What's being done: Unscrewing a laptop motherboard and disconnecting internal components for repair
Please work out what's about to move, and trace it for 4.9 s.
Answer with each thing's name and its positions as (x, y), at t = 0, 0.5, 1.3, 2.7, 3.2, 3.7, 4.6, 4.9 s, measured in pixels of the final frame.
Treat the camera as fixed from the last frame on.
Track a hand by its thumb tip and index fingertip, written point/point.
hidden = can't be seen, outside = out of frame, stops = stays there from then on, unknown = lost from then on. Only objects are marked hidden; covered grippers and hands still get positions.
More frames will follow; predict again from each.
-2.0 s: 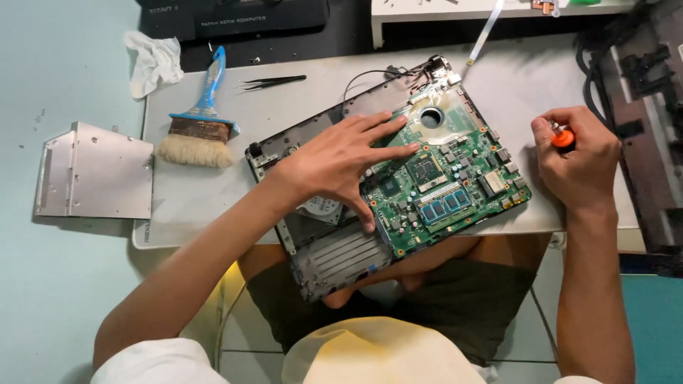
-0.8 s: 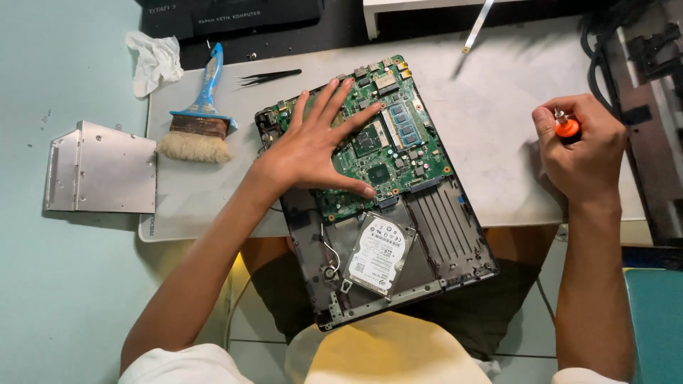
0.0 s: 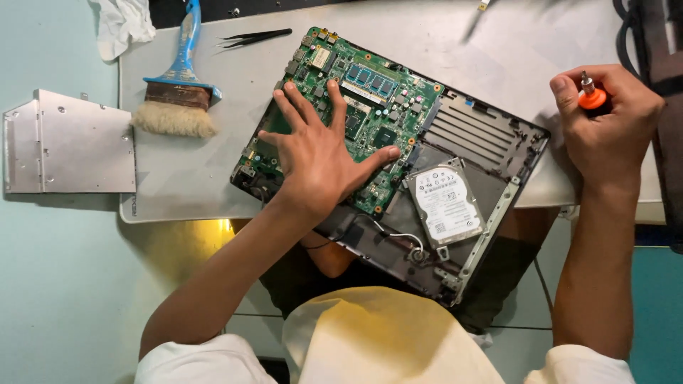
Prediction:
open laptop chassis with green motherboard: (390, 165) (394, 157) (350, 151) stops
hard drive with white label: (446, 205) (446, 205) (446, 205) (227, 160) (224, 138) (205, 146) (252, 148) (252, 148)
orange and black screwdriver: (592, 98) (588, 121) (555, 58) (327, 38) (254, 20) outside (446, 25) outside
black curved tweezers: (257, 36) (257, 36) (257, 36) (257, 36) (242, 34) outside outside outside
left hand: (398, 150)/(329, 79) (406, 130)/(316, 80) (362, 153)/(310, 90) (258, 147)/(253, 115) (248, 128)/(238, 108) (329, 101)/(322, 82) (445, 9)/(447, 8) outside
right hand: (557, 79)/(569, 79) (568, 102)/(576, 102) (524, 64)/(531, 57) (297, 37)/(305, 31) (255, 34)/(251, 18) (433, 1)/outside (409, 28)/outside outside

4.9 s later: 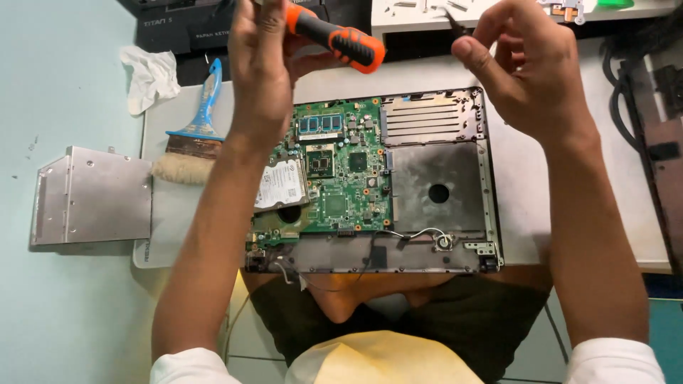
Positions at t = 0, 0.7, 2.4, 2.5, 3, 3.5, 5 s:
orange and black screwdriver: (329, 37) (349, 84) stops
black curved tweezers: (460, 29) (515, 91) (514, 94) stops
left hand: (275, 8)/outside (358, 85)/(355, 78) (354, 91)/(355, 83) stops
right hand: (456, 49)/(481, 44) (497, 95)/(499, 86) (493, 98)/(495, 92) (493, 98)/(495, 92) (491, 99)/(495, 92) (491, 100)/(493, 91) (489, 98)/(489, 93)

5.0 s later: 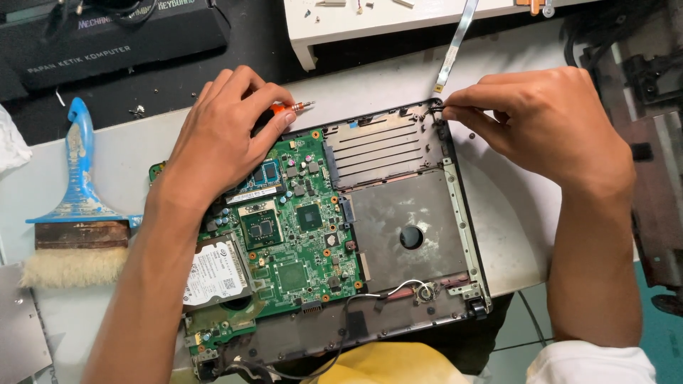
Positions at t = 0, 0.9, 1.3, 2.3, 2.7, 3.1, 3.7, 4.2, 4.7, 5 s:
orange and black screwdriver: (280, 110) (280, 110) (280, 110) (266, 104) (276, 110) (274, 104) (276, 103) (283, 109) (280, 114) (283, 106)
black curved tweezers: (482, 110) (480, 111) (481, 111) (514, 122) (514, 148) (503, 110) (497, 103) (447, 97) (494, 112) (534, 108)
right hand: (455, 111)/(455, 104) (454, 112)/(455, 102) (453, 113)/(457, 105) (498, 81)/(509, 83) (481, 73)/(507, 92) (482, 72)/(495, 73) (475, 92)/(484, 84) (468, 98)/(473, 81) (484, 111)/(494, 84) (483, 107)/(492, 83)

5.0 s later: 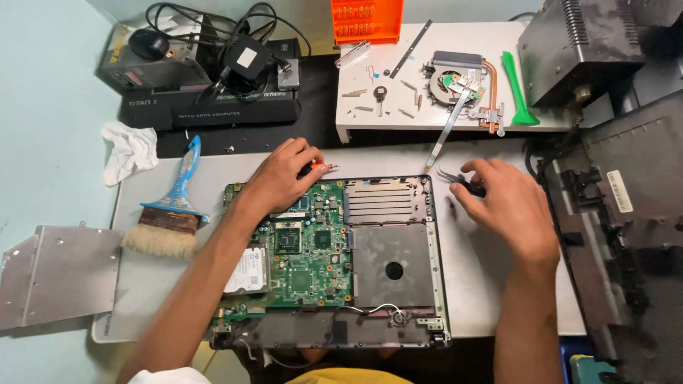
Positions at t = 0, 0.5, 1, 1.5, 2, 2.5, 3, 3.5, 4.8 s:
orange and black screwdriver: (316, 165) (314, 173) (328, 169) (329, 173) (329, 170) (329, 171) (329, 176) (303, 148) (318, 164)
black curved tweezers: (464, 183) (443, 183) (445, 194) stops
left hand: (323, 169)/(317, 166) (325, 176)/(318, 168) (334, 172)/(326, 164) (334, 172)/(331, 161) (331, 170)/(330, 161) (329, 173)/(330, 167) (325, 173)/(323, 171) (297, 147)/(295, 150) (328, 170)/(331, 162)
right hand: (457, 189)/(467, 174) (462, 168)/(467, 161) (408, 110)/(395, 94) (364, 93)/(361, 94) (355, 87)/(353, 80) (352, 176)/(354, 177) (357, 178)/(355, 178) (369, 163)/(369, 157) (347, 175)/(344, 152)

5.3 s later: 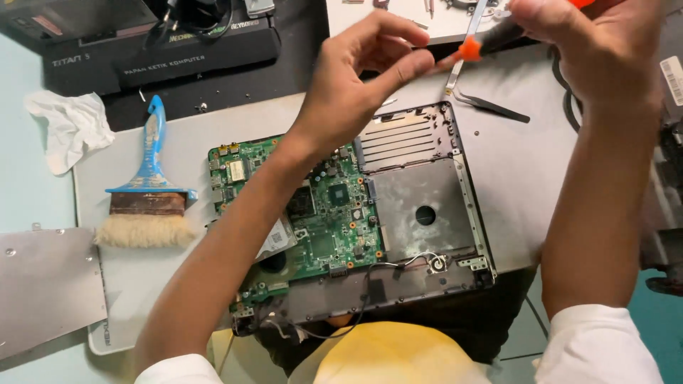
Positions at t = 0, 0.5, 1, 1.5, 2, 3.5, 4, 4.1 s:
orange and black screwdriver: (510, 32) (484, 63) (487, 65) (483, 70) (472, 71) (489, 76) (484, 79) (480, 79)
left hand: (428, 72)/(425, 58) (437, 117)/(440, 115) (439, 116)/(436, 114) (437, 117)/(437, 116) (435, 119)/(435, 115) (427, 120)/(425, 115) (424, 119)/(419, 115) (424, 119)/(418, 115)
right hand: (520, 13)/(530, 10) (465, 59)/(477, 56) (466, 62)/(479, 59) (464, 69)/(479, 62) (448, 75)/(458, 72) (494, 54)/(475, 84) (519, 58)/(475, 90) (511, 59)/(470, 90)

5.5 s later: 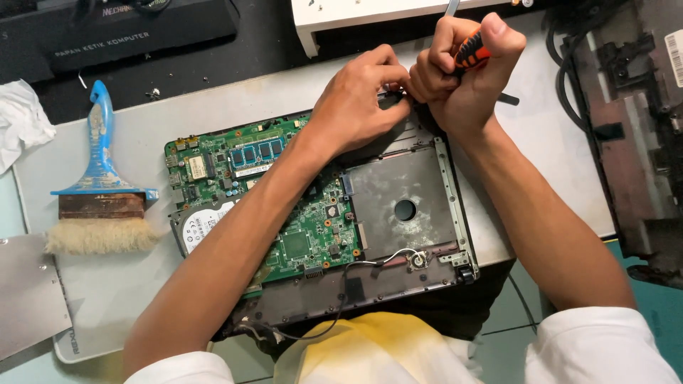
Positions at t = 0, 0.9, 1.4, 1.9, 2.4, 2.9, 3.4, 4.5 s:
orange and black screwdriver: (470, 53) (456, 61) (492, 36) (471, 52) (458, 56) (443, 57) (432, 60) (456, 50)
left hand: (406, 101)/(404, 93) (401, 104)/(396, 97) (401, 101)/(404, 98) (402, 100)/(403, 93) (399, 99)/(400, 91) (396, 100)/(398, 92) (391, 101)/(392, 92) (397, 101)/(400, 92)
right hand: (495, 20)/(456, 69) (476, 35)/(447, 80) (520, 15)/(474, 66) (494, 24)/(458, 75) (476, 29)/(451, 76) (454, 33)/(439, 77) (460, 35)/(433, 78) (475, 19)/(448, 72)

